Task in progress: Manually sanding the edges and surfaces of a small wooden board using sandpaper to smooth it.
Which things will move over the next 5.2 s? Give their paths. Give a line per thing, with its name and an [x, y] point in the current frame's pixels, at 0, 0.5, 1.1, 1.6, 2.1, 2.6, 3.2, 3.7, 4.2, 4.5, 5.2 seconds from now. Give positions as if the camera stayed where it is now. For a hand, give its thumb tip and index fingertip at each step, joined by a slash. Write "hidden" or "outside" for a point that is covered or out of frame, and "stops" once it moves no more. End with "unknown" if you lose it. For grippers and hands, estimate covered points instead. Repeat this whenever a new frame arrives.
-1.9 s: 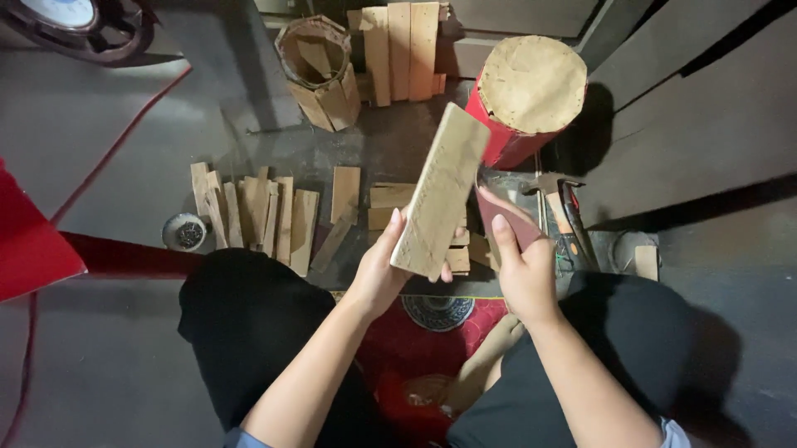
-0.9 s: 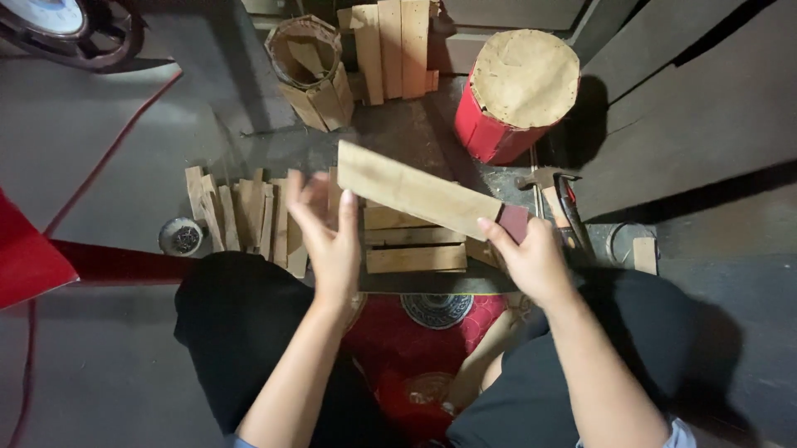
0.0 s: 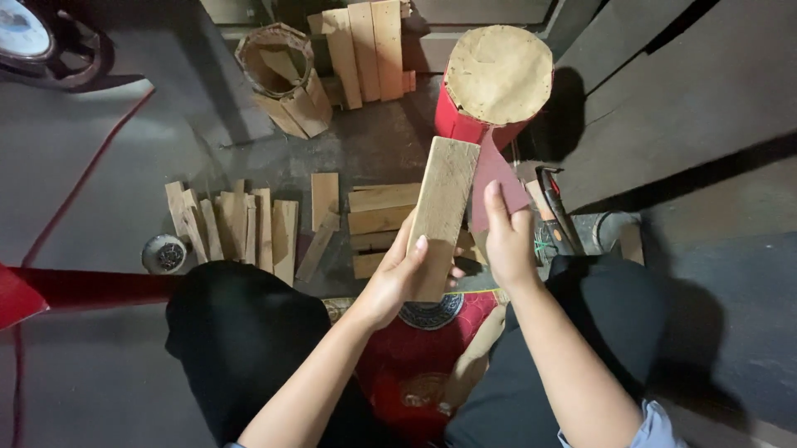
small wooden board: [440, 218] [432, 218] [413, 218] [411, 220] [406, 218] [418, 221] [422, 224] stops
maroon sandpaper with white backing: [496, 184] [456, 183] [462, 166] [457, 189] [453, 197] [472, 170] [473, 185] [491, 164] [474, 187] [517, 165] [490, 179]
left hand: [421, 236]/[426, 201] [412, 230]/[416, 188] [405, 227]/[400, 191] [413, 242]/[402, 223] [410, 237]/[395, 217] [425, 248]/[419, 216] [432, 251]/[428, 210] [441, 253]/[439, 213] [439, 257]/[439, 214] [428, 252]/[431, 210] [410, 232]/[420, 203]
right hand: [495, 195]/[488, 188] [451, 194]/[457, 151] [463, 178]/[465, 136] [440, 212]/[420, 182] [433, 221]/[418, 191] [454, 194]/[441, 162] [452, 205]/[436, 178] [468, 180]/[459, 154] [451, 209]/[439, 181] [517, 167]/[503, 144] [462, 200]/[454, 167]

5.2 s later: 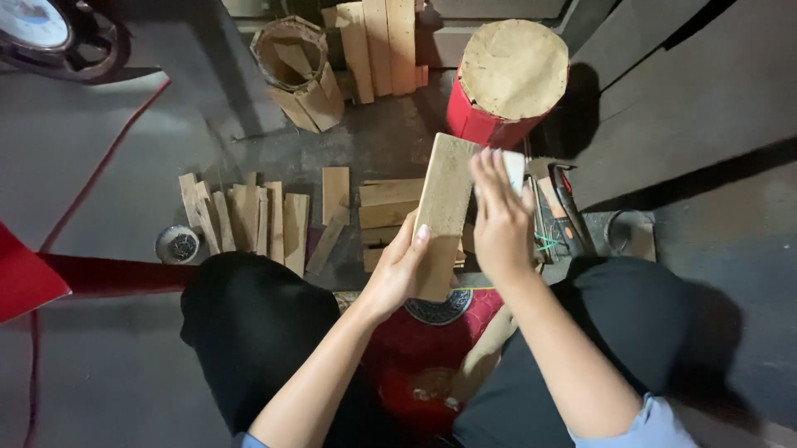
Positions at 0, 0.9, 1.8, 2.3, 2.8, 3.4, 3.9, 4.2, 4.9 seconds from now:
small wooden board: [443, 217] [429, 207] [424, 206] [411, 200] [413, 197] [404, 191] [406, 190] [409, 189] [391, 182]
maroon sandpaper with white backing: [506, 173] [478, 188] [477, 189] [458, 198] [461, 195] [453, 201] [434, 212] [450, 201] [485, 197]
left hand: [426, 224]/[435, 196] [411, 211]/[423, 187] [404, 208]/[411, 183] [409, 208]/[407, 177] [408, 205]/[405, 175] [399, 201]/[397, 169] [389, 199]/[394, 169] [390, 199]/[393, 170] [374, 192]/[374, 168]
right hand: [476, 194]/[470, 161] [458, 215]/[443, 183] [462, 218]/[444, 188] [445, 224]/[422, 199] [444, 224]/[427, 198] [439, 229]/[419, 208] [421, 244]/[407, 220] [438, 230]/[417, 213] [468, 221]/[446, 200]

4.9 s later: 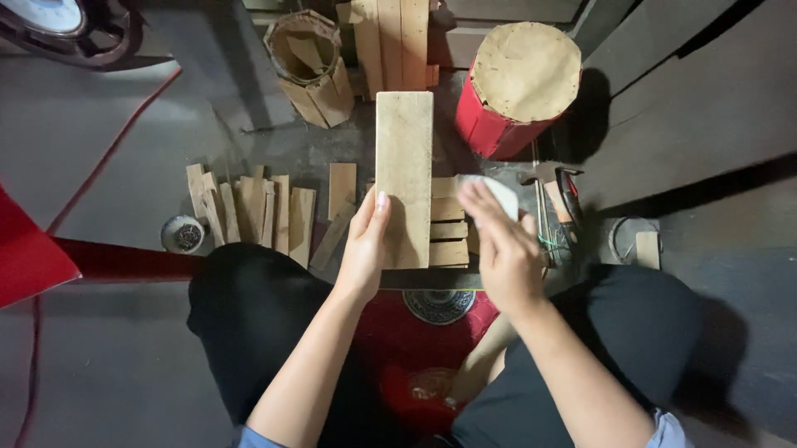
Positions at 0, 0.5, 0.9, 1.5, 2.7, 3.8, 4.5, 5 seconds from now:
small wooden board: [403, 179] [395, 178] [395, 178] [390, 176] [387, 174] [396, 179] stops
maroon sandpaper with white backing: [497, 198] [438, 218] [447, 213] [422, 236] [482, 205] [447, 221] [464, 205] [452, 220]
right hand: [478, 221]/[458, 199] [429, 246]/[405, 236] [430, 247]/[408, 234] [418, 264]/[395, 252] [466, 231]/[442, 217] [433, 250]/[411, 237] [449, 232]/[428, 223] [436, 246]/[411, 234]

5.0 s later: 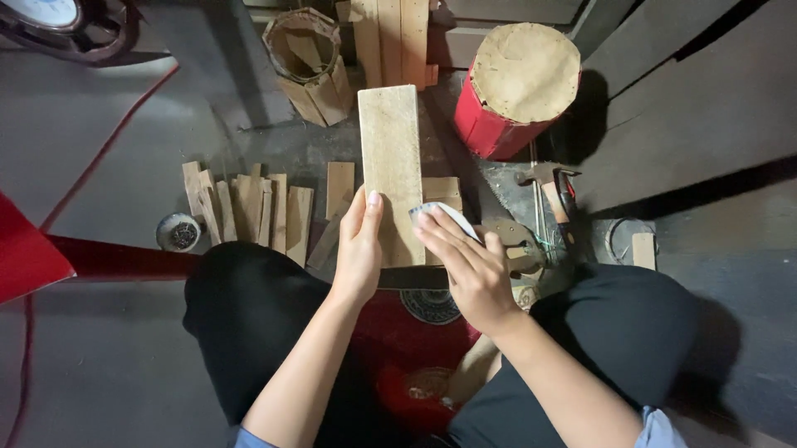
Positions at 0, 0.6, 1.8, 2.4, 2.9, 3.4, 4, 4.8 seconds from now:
small wooden board: [392, 175] [384, 177] [385, 175] [385, 176] [401, 184] [400, 192] [388, 191] [383, 188]
maroon sandpaper with white backing: [451, 219] [430, 230] [443, 220] [485, 206] [463, 227] [453, 227] stops
left hand: [377, 190]/[379, 168] [371, 193]/[372, 170] [371, 198]/[373, 182] [369, 198]/[374, 181] [384, 207]/[393, 197] [385, 209]/[395, 212] [379, 208]/[381, 199] [373, 207]/[377, 195]
right hand: [435, 245]/[409, 233] [415, 255]/[392, 241] [427, 244]/[404, 228] [465, 229]/[451, 198] [428, 253]/[421, 218] [430, 252]/[416, 214] [428, 259]/[406, 224] [424, 254]/[407, 221]

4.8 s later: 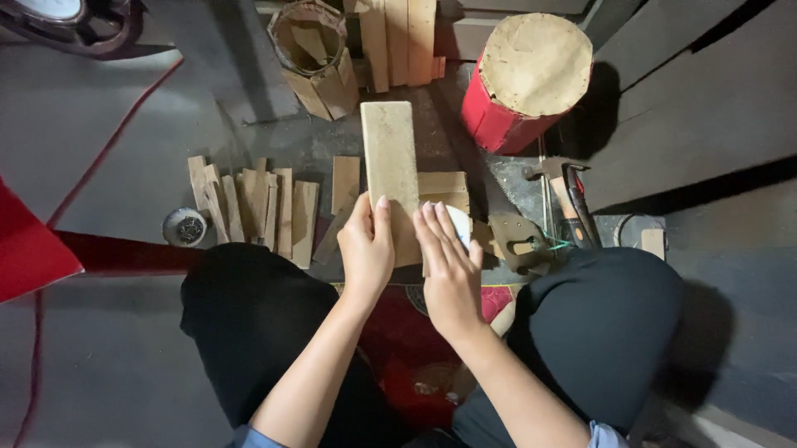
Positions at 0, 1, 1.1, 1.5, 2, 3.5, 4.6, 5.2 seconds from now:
small wooden board: [391, 183] [408, 185] [410, 187] [401, 180] [393, 172] [380, 178] [376, 172] [366, 168]
maroon sandpaper with white backing: [456, 225] [467, 227] [469, 228] [457, 235] [491, 219] [456, 233] [493, 224] [466, 229]
left hand: [381, 202]/[385, 190] [394, 206]/[399, 197] [395, 205]/[401, 196] [386, 206]/[392, 196] [394, 195]/[397, 175] [386, 199]/[380, 180] [378, 195]/[374, 177] [375, 195]/[373, 177]
right hand: [432, 250]/[415, 216] [442, 252]/[426, 218] [441, 255]/[427, 221] [435, 262]/[415, 229] [465, 240]/[455, 208] [438, 264]/[417, 228] [466, 246]/[457, 211] [442, 255]/[424, 225]

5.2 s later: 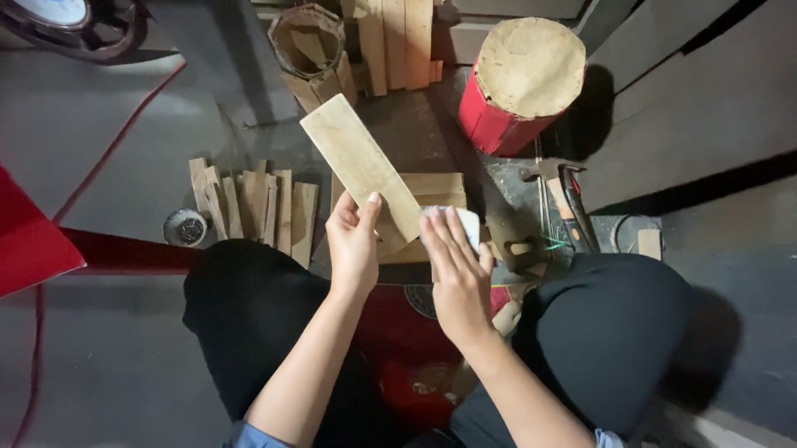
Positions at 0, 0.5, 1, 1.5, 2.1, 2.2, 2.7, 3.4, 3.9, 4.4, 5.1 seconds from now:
small wooden board: [364, 168] [367, 167] [370, 175] [362, 165] [376, 173] [373, 174] [370, 167] [394, 183] [395, 180] [415, 190] [419, 194]
maroon sandpaper with white backing: [462, 228] [455, 235] [453, 241] [461, 242] [455, 252] [453, 253] [477, 231] [465, 231] [464, 231] [478, 224] [483, 224]
left hand: [373, 194]/[370, 177] [375, 194]/[371, 175] [375, 197]/[373, 180] [367, 189]/[366, 171] [386, 200]/[380, 182] [382, 198]/[376, 180] [376, 194]/[372, 176] [397, 204]/[395, 187] [403, 205]/[399, 188] [419, 212]/[418, 197] [421, 214]/[423, 202]
right hand: [438, 253]/[421, 223] [433, 265]/[412, 236] [430, 267]/[411, 239] [451, 240]/[441, 213] [448, 248]/[452, 211] [446, 251]/[449, 214] [449, 252]/[437, 220] [441, 257]/[428, 227] [441, 258]/[427, 227] [451, 246]/[441, 215] [463, 254]/[448, 215]

